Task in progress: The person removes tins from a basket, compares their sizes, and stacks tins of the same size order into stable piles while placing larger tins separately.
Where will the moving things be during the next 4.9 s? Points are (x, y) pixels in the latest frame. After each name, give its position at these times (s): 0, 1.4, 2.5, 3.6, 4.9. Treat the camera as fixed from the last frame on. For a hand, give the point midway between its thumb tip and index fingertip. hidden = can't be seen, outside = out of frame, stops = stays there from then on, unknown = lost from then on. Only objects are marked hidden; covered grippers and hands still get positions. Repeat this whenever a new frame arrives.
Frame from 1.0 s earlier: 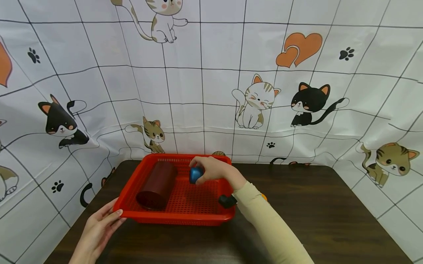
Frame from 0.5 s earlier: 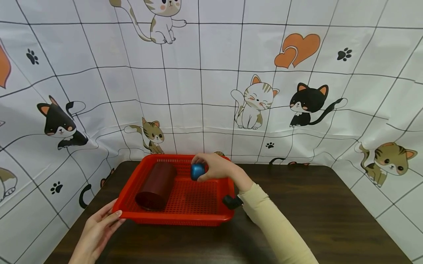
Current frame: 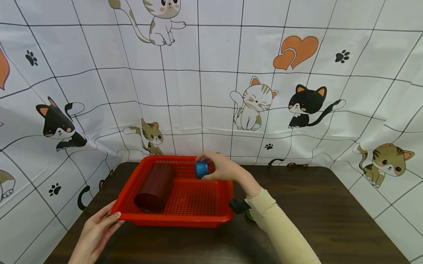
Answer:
small blue tin: (202, 170) (227, 169) (248, 177) (257, 191) (257, 197)
right hand: (197, 170) (220, 168) (240, 177) (250, 189) (251, 195)

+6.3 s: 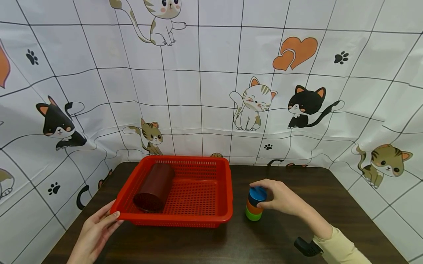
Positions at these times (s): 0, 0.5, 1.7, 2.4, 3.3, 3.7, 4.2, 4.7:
right hand: (251, 195) (245, 184) (197, 154) (169, 157) (150, 172) (154, 173) (158, 174) (149, 177)

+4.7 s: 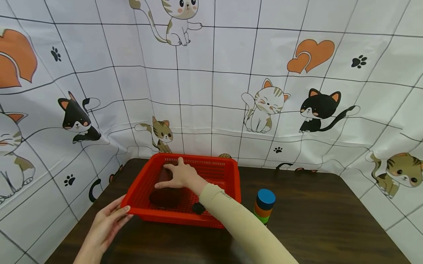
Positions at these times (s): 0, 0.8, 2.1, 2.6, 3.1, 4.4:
large dark red canister: (168, 188) (175, 189) (176, 189) (176, 187) (177, 185) (176, 171)
right hand: (158, 174) (170, 181) (167, 181) (165, 181) (166, 182) (166, 166)

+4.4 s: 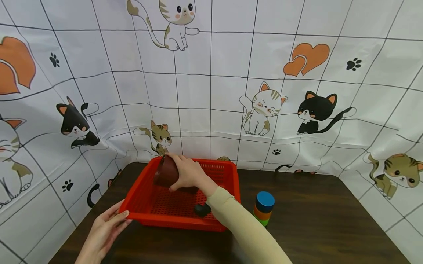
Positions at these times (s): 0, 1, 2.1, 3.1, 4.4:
large dark red canister: (175, 175) (190, 154) (209, 145) (239, 146) (288, 164)
right hand: (165, 170) (186, 147) (207, 138) (239, 140) (288, 156)

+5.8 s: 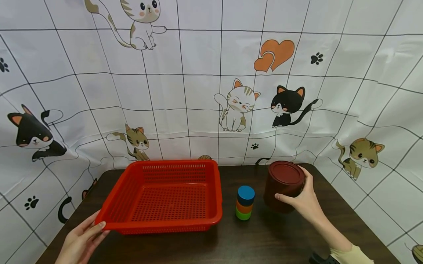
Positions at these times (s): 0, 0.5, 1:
large dark red canister: (284, 186) (282, 194) (282, 195)
right hand: (284, 178) (284, 187) (283, 188)

